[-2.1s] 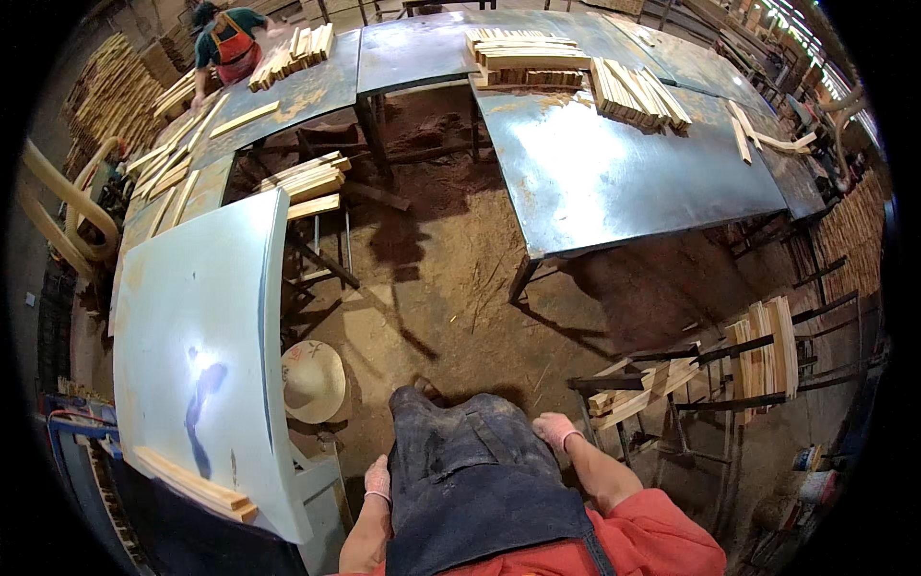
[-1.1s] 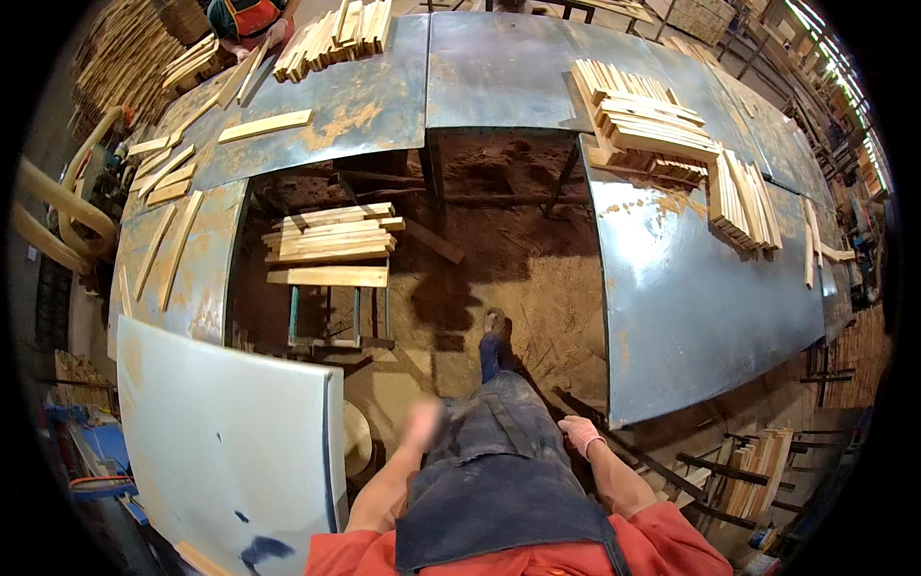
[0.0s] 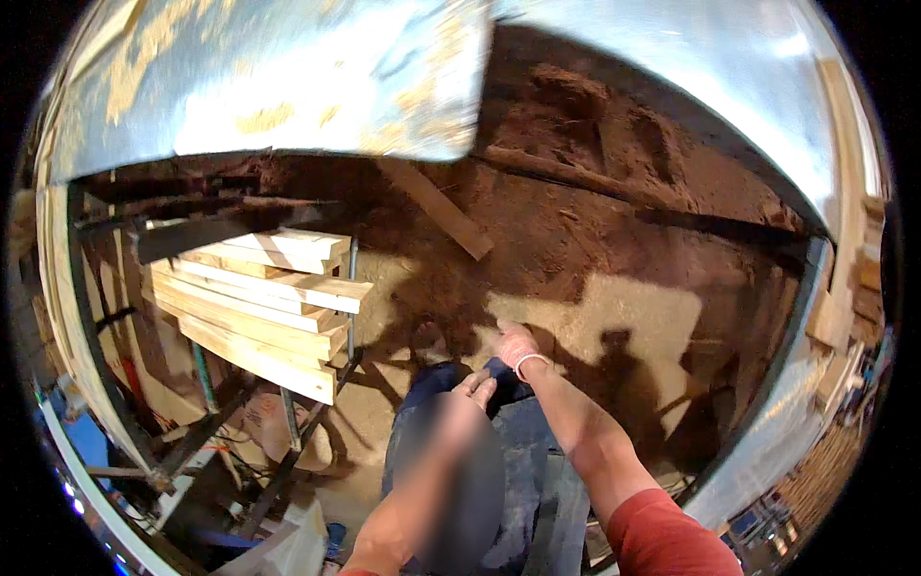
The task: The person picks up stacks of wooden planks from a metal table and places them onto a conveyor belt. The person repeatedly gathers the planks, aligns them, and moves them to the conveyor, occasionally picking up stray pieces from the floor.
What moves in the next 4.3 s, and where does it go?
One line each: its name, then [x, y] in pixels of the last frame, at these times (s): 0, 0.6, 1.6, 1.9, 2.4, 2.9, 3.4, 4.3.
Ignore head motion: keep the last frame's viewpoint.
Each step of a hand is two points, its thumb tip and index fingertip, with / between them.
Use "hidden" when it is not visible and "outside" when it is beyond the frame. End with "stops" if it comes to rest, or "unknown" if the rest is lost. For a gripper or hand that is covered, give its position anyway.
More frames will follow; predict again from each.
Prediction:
single wooden plank: [436, 206] [436, 206] [400, 188] [468, 263] [425, 293] [456, 266] [424, 248] [546, 279]
left hand: [491, 382]/[490, 376] [531, 442]/[522, 432] [486, 467]/[490, 441] [482, 458]/[481, 427] [492, 449]/[492, 416] [489, 445]/[487, 412] [493, 446]/[494, 413] [487, 440]/[489, 410]
right hand: [488, 336]/[499, 323] [489, 316]/[505, 300] [453, 251]/[460, 237] [518, 318]/[527, 313] [498, 322]/[499, 315] [514, 314]/[524, 306] [475, 297]/[475, 301] [525, 344]/[536, 341]

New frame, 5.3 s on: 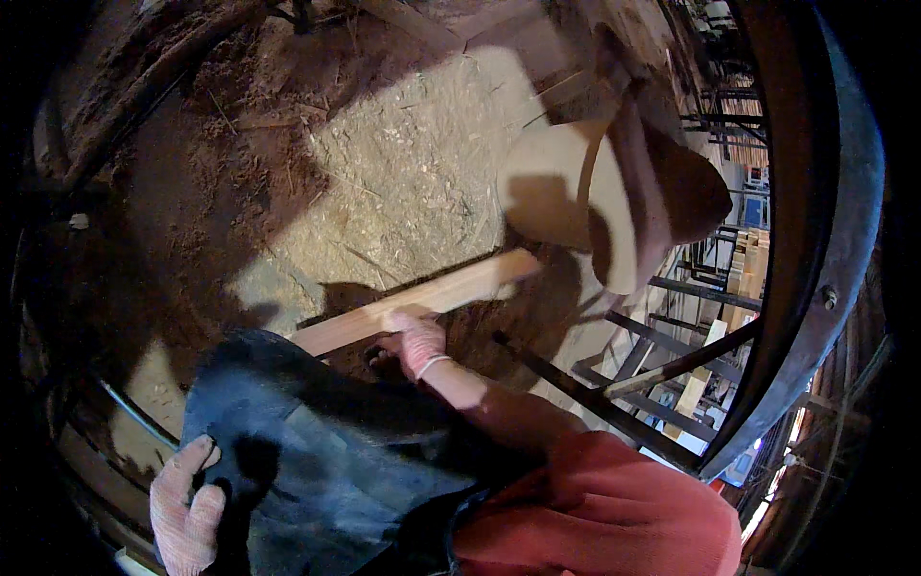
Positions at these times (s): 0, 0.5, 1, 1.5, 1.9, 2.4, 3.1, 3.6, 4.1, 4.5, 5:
single wooden plank: [414, 302] [426, 306] [265, 152] [312, 192] [224, 188] [187, 222] [236, 263] [274, 128] [217, 99] [311, 128] [282, 183]
left hand: [221, 493]/[207, 444] [220, 508]/[210, 463] [236, 526]/[217, 483] [240, 548]/[212, 495] [238, 548]/[207, 494] [249, 539]/[216, 489] [250, 541]/[220, 496] [255, 538]/[225, 496] [267, 555]/[230, 513] [270, 554]/[231, 506] [293, 515]/[270, 484]
right hand: [395, 311]/[398, 311] [426, 319]/[431, 304] [264, 210]/[275, 206] [301, 212]/[310, 212] [205, 209]/[214, 211] [185, 251]/[192, 250] [314, 255]/[308, 240] [355, 163]/[367, 162] [241, 183]/[258, 185] [369, 206]/[376, 201] [387, 246]/[393, 253]

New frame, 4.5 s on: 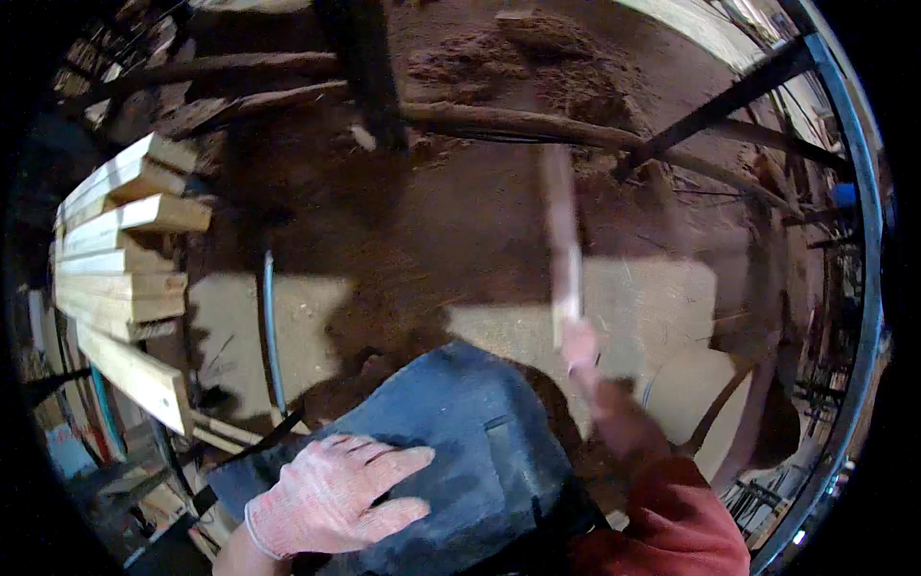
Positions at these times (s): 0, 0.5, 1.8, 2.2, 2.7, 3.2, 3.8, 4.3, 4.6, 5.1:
single wooden plank: [564, 245] [531, 269] hidden hidden hidden hidden hidden hidden hidden hidden
left hand: [422, 512]/[422, 457] [497, 490]/[476, 461] outside unknown
right hand: [566, 330]/[572, 329] [572, 366]/[571, 374] unknown

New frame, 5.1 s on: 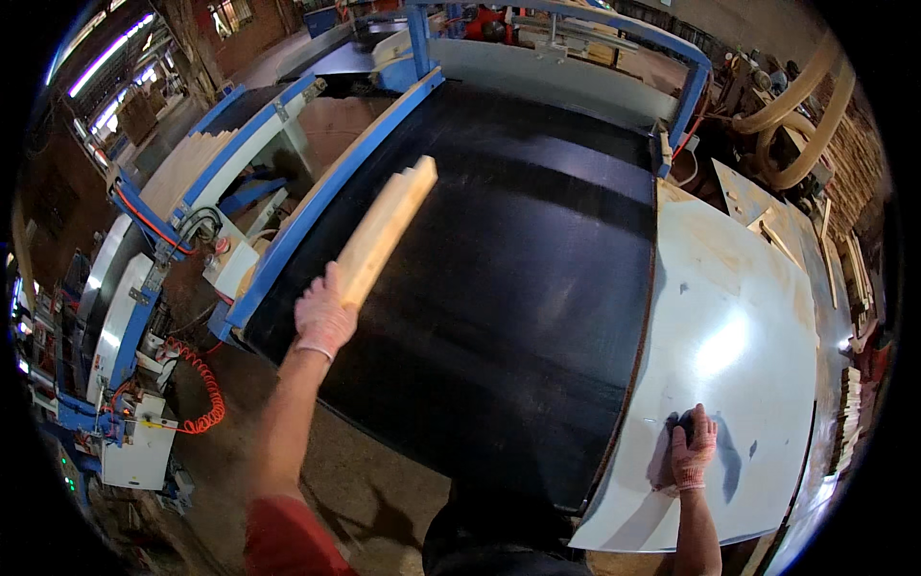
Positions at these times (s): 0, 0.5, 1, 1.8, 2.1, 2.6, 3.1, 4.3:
single wooden plank: [374, 256] [313, 227] hidden hidden hidden hidden hidden hidden
small bundle of wooden planks: [361, 251] [303, 219] hidden hidden hidden hidden hidden hidden
left hand: [347, 311]/[325, 267] [288, 265]/[273, 240] [527, 357]/[523, 323] outside outside outside [746, 572]/[744, 562] [819, 502]/[820, 492]
right hand: [678, 432]/[696, 405] [671, 422]/[686, 403] [644, 450]/[666, 425] outside outside outside outside unknown

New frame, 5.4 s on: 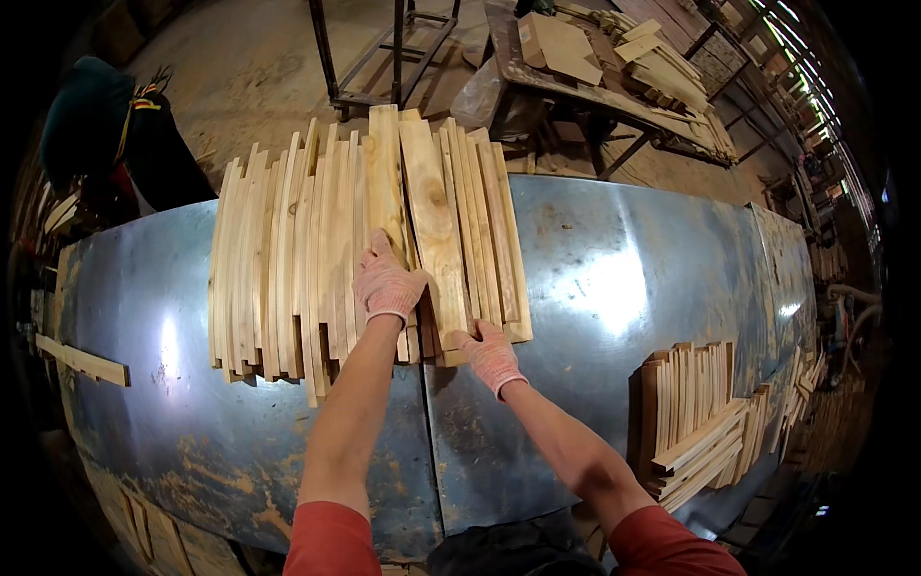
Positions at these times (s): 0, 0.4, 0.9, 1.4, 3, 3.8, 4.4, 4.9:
yellowish wooden plank: [386, 216] [390, 211] [401, 290] [443, 310] [698, 420] hidden hidden hidden
pale wooden plank: [436, 230] [449, 225] [429, 294] [449, 311] [714, 415] hidden hidden hidden
large batch of wooden planks: [432, 245] [432, 245] [432, 245] [432, 245] [432, 245] [432, 245] [400, 249] [412, 248]
left hand: [420, 276]/[373, 238] [423, 268]/[375, 225] [430, 352]/[373, 314] [413, 337]/[418, 337] [665, 447]/[658, 414] [353, 384]/[324, 383] [333, 386]/[311, 377] [375, 368]/[359, 355]
right hand: [454, 333]/[477, 323] [481, 338]/[501, 339] [438, 432]/[452, 392] [478, 460]/[478, 420] [690, 478]/[711, 470] [523, 321]/[541, 305] [490, 305]/[503, 297] [506, 270]/[516, 272]

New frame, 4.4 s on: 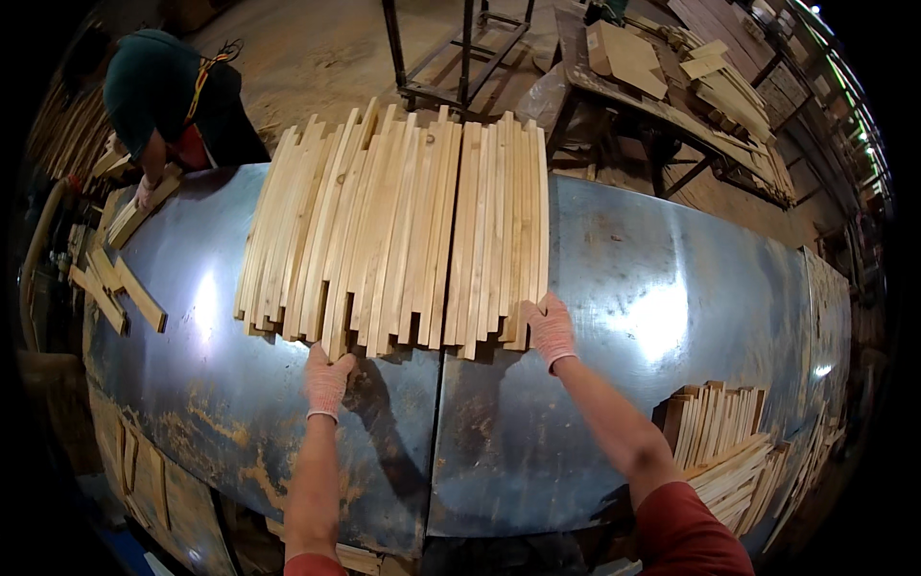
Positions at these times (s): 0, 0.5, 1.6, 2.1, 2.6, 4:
large batch of wooden planks: [443, 233] [456, 236] [516, 386] [517, 424] [515, 423] [527, 410]
knotty wooden plank: [345, 209] [345, 209] [345, 209] [345, 209] [361, 194] [286, 326]
left hand: [351, 358]/[331, 345] [393, 345]/[381, 331] [453, 436]/[418, 412] [351, 300]/[332, 262] [339, 269]/[338, 254] [320, 432]/[323, 420]
right hand: [525, 306]/[541, 301] [548, 273]/[558, 278] [599, 411]/[602, 409] [591, 448]/[603, 436] [590, 449]/[603, 436] [605, 432]/[605, 422]

